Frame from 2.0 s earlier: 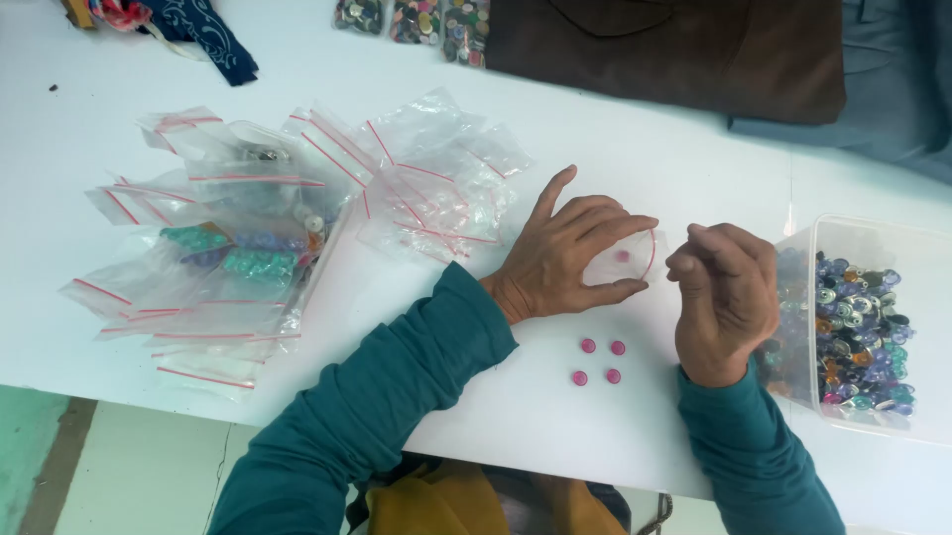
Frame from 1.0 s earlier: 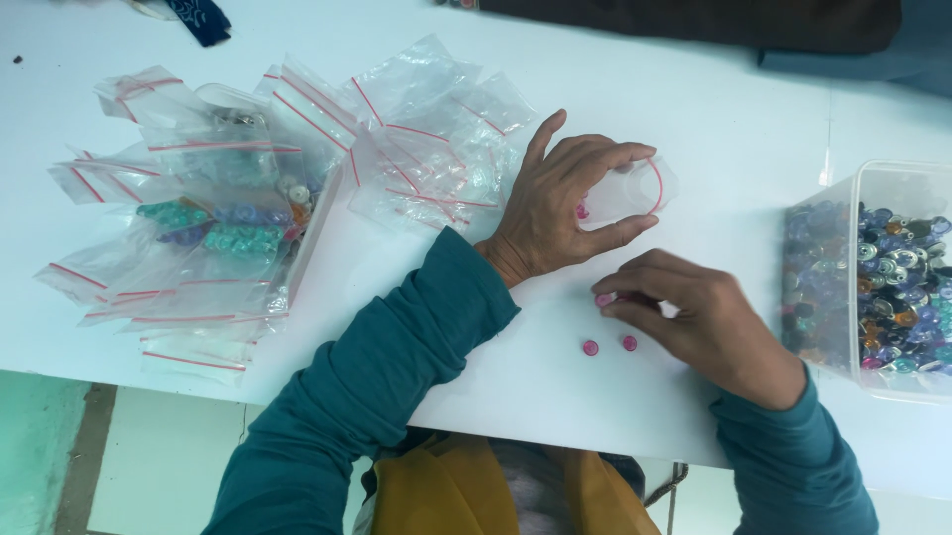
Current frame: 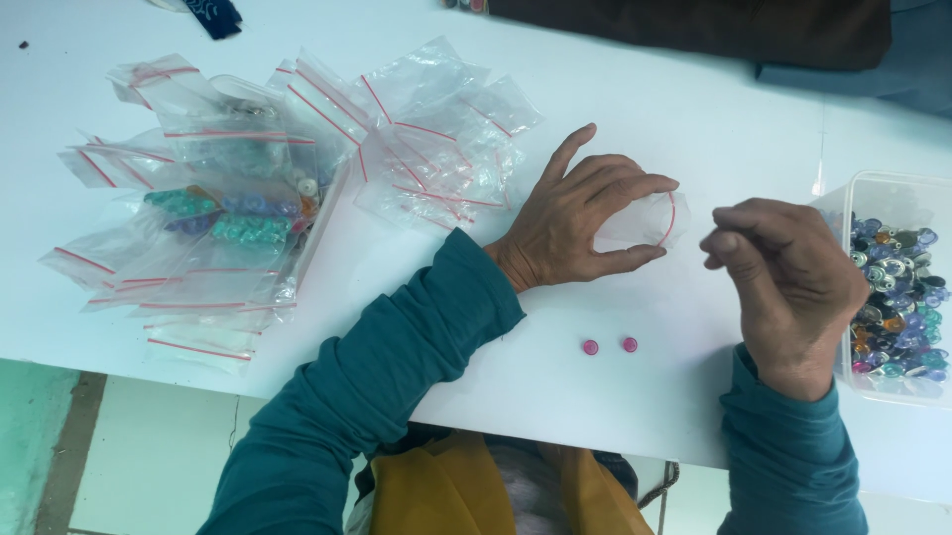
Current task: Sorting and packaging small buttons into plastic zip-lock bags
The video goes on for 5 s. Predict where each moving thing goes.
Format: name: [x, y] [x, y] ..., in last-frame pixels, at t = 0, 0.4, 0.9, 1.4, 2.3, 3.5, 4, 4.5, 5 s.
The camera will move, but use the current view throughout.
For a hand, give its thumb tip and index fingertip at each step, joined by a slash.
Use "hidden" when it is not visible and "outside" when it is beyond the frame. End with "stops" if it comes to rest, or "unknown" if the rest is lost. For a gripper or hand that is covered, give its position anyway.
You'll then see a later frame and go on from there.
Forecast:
small zip-lock bag with pink buttons: [640, 221] [634, 197] [639, 204] [632, 200] [652, 202] [691, 157] [674, 178] [688, 172] [687, 192]
pink button: [591, 348] [591, 348] [672, 281] [681, 207] hidden hidden hidden hidden hidden
left hand: [667, 244]/[670, 185] [658, 226]/[651, 162] [665, 234]/[661, 167] [662, 228]/[657, 162] [659, 243]/[666, 153] [655, 191]/[642, 199] [646, 195]/[623, 204] [652, 189]/[632, 193] [651, 197]/[636, 204]
right hand: [719, 231]/[724, 219] [603, 365]/[592, 329] [669, 302]/[663, 273] [671, 225]/[678, 193] [694, 191]/[700, 184] [659, 193]/[656, 189] [666, 188]/[663, 199] [680, 181]/[662, 199] [659, 190]/[657, 195]

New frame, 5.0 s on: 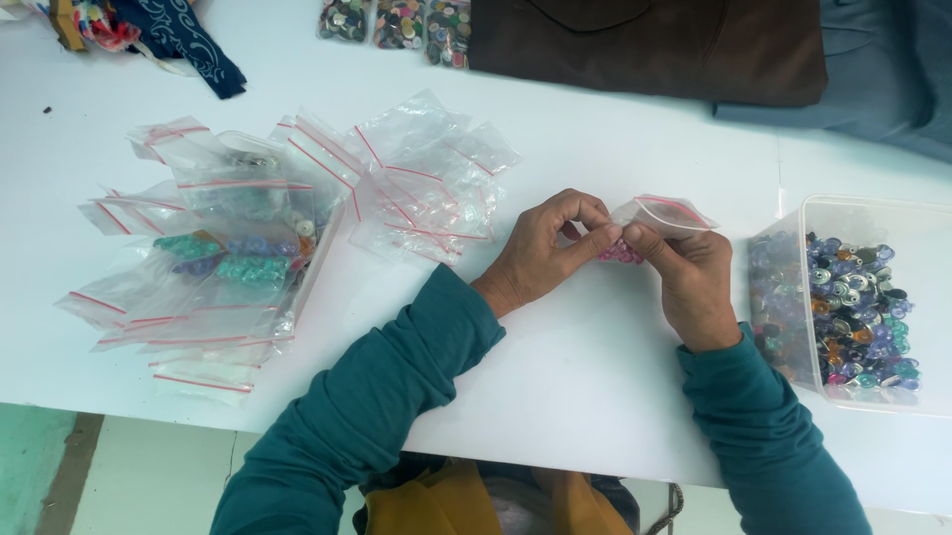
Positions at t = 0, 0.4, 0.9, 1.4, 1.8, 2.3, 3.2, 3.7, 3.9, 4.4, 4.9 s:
small zip-lock bag with pink buttons: [649, 224] [646, 215] [636, 205] [636, 218] [639, 200] [639, 204] [639, 201] [631, 205] [635, 202] [635, 208] [641, 215]
left hand: [616, 230]/[604, 236] [615, 220]/[603, 223] [610, 219]/[594, 230] [616, 232]/[601, 238] [610, 216]/[602, 226] [609, 221]/[601, 233] [614, 221]/[610, 211] [620, 228]/[609, 236] [617, 224]/[606, 229] [619, 230]/[607, 239] [621, 237]/[610, 239]
right hand: [624, 223]/[623, 228] [625, 223]/[627, 224] [636, 222]/[632, 234] [611, 227]/[612, 232] [640, 221]/[638, 230] [626, 227]/[625, 232] [626, 222]/[623, 216] [614, 225]/[615, 217] [624, 224]/[626, 220] [651, 211]/[650, 212] [655, 212]/[655, 219]

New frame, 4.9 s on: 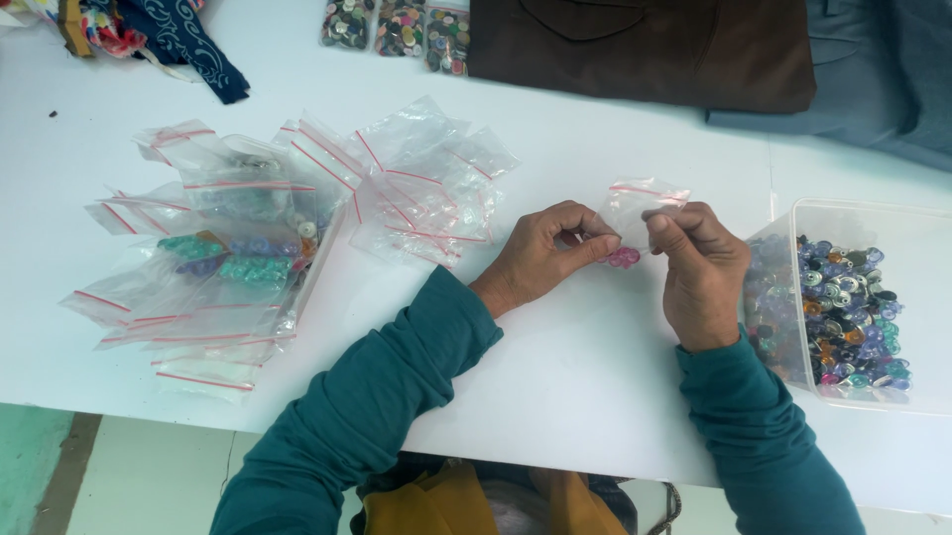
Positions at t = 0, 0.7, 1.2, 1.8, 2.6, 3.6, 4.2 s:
small zip-lock bag with pink buttons: [638, 220] [635, 226] [620, 226] [615, 233] [605, 239] [614, 243] [607, 249]
left hand: [619, 242]/[608, 244] [628, 254]/[617, 237] [605, 220]/[598, 223] [604, 218]/[595, 227] [619, 242]/[614, 227] [607, 234]/[603, 231] [600, 224]/[598, 224]
right hand: [652, 217]/[652, 224] [640, 225]/[645, 224] [628, 230]/[633, 231] [595, 250]/[599, 245] [643, 225]/[642, 223] [602, 250]/[605, 241] [576, 259]/[578, 257]

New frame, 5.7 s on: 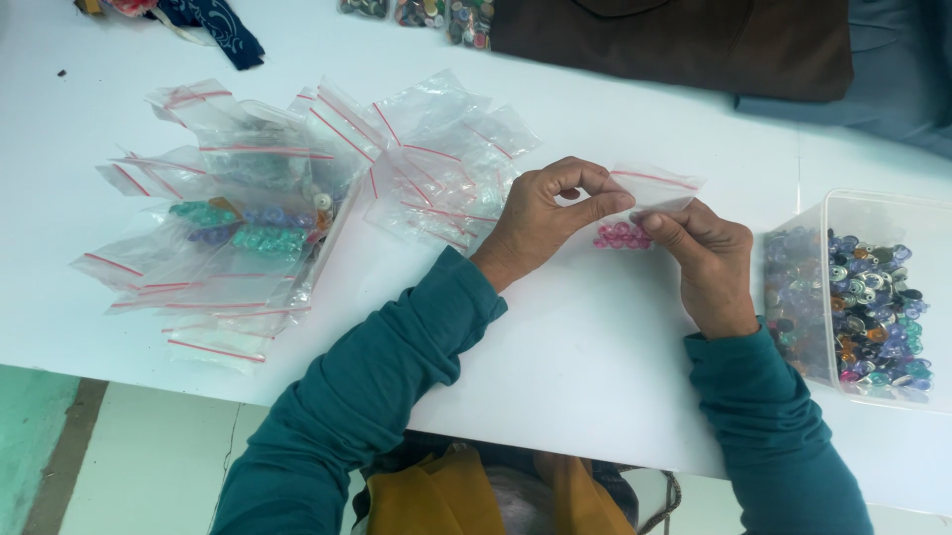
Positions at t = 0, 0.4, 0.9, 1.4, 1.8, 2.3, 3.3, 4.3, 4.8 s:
small zip-lock bag with pink buttons: [643, 208] [648, 203] [650, 212] [650, 203] [655, 199] [500, 256] [360, 127] [287, 202] [254, 236]
bunch of filled zip-lock bags: [234, 253] [234, 253] [234, 253] [234, 253] [234, 253] [234, 253] [261, 276] [257, 286] [257, 286]
left hand: [628, 202]/[620, 203] [623, 221]/[606, 226] [628, 228]/[611, 234] [624, 226]/[610, 226] [621, 242]/[618, 219] [367, 384]/[372, 302] [251, 263]/[260, 251] [418, 169]/[461, 160] [854, 331]/[859, 330]
right hand: [642, 213]/[636, 225] [653, 204]/[650, 209] [666, 202]/[664, 208] [631, 221]/[634, 232] [643, 224]/[640, 220] [483, 282]/[477, 274] [321, 146]/[325, 140] [530, 195]/[499, 151] [892, 378]/[905, 298]

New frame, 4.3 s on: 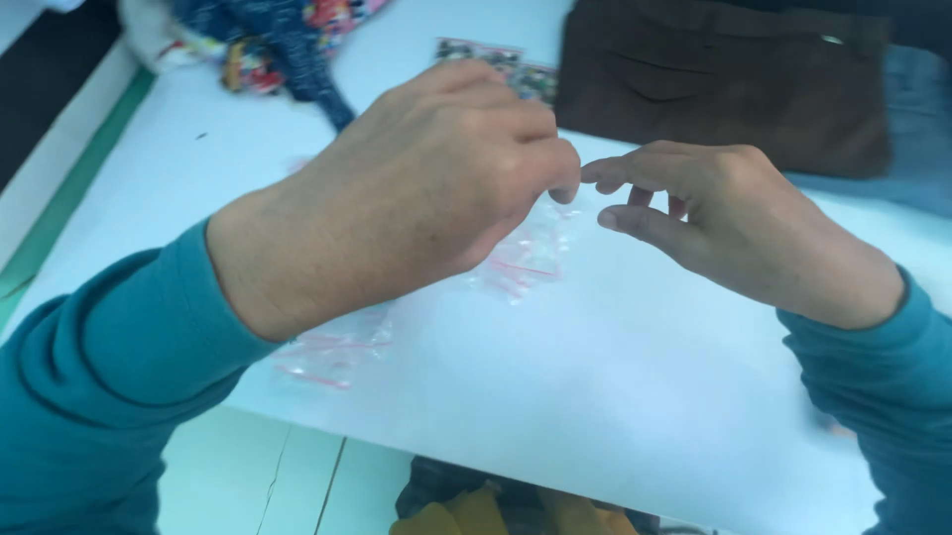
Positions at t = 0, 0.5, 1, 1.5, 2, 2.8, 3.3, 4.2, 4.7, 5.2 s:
small zip-lock bag with pink buttons: [377, 221] [345, 248] stops
silver metal button: hidden hidden hidden hidden hidden hidden hidden [922, 432] [936, 434] [943, 429]
left hand: [525, 189]/[563, 183] [921, 372]/[927, 372] [783, 436]/[805, 384] [881, 420]/[907, 423] [824, 422]/[856, 392] [812, 396]/[835, 392] [867, 398]/[901, 420] [849, 406]/[856, 435] [863, 419]/[862, 440] [879, 416]/[870, 436]
right hand: [609, 218]/[582, 182] outside [884, 491]/[914, 384] [930, 449]/[940, 406] [905, 507]/[931, 409] [897, 493]/[914, 415] [942, 486]/[940, 457] [934, 455]/[939, 448] outside outside

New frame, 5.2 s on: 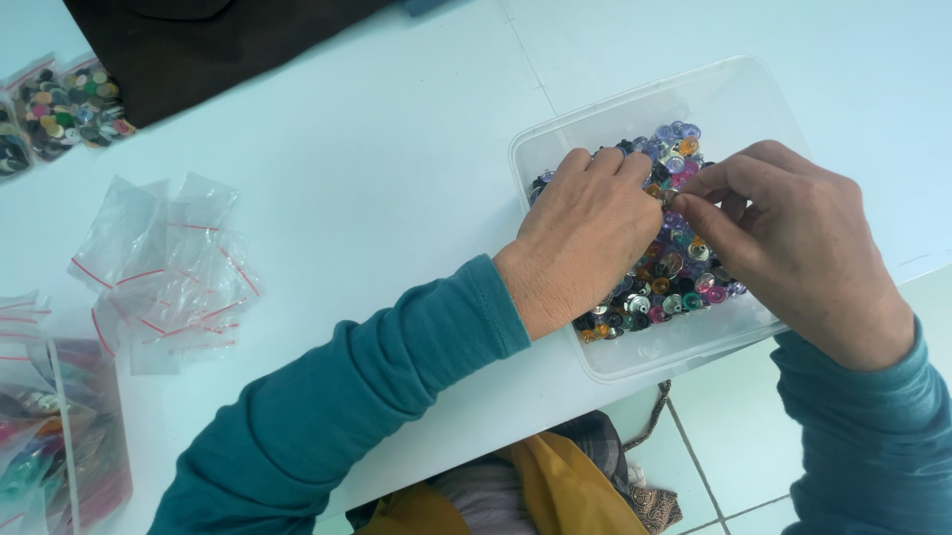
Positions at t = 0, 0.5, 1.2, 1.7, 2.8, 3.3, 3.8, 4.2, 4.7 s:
dark bronze metal button: hidden [557, 214] [371, 253] hidden [364, 259] stops
silver metal button: [669, 199] [676, 158] [402, 244] [384, 239] stops
small dark metal button: hidden hidden hidden hidden hidden hidden [610, 192] [374, 296] [357, 295]
shiny metal button: hidden hidden hidden hidden hidden [653, 197] [641, 193] [490, 279] [388, 276]
left hand: [622, 218]/[618, 246] [538, 207]/[515, 211] [350, 250]/[342, 265] [335, 255]/[336, 249] [601, 170]/[610, 182] [586, 169]/[605, 186] [604, 191]/[592, 193] [365, 292]/[353, 305] [344, 297]/[342, 293]
right hand: [684, 202]/[691, 193] [684, 169]/[704, 160] [416, 242]/[418, 237] [401, 262]/[388, 247] [664, 216]/[663, 197] [664, 195]/[665, 193] [650, 191]/[646, 182] [508, 277]/[500, 253] [399, 270]/[395, 264]

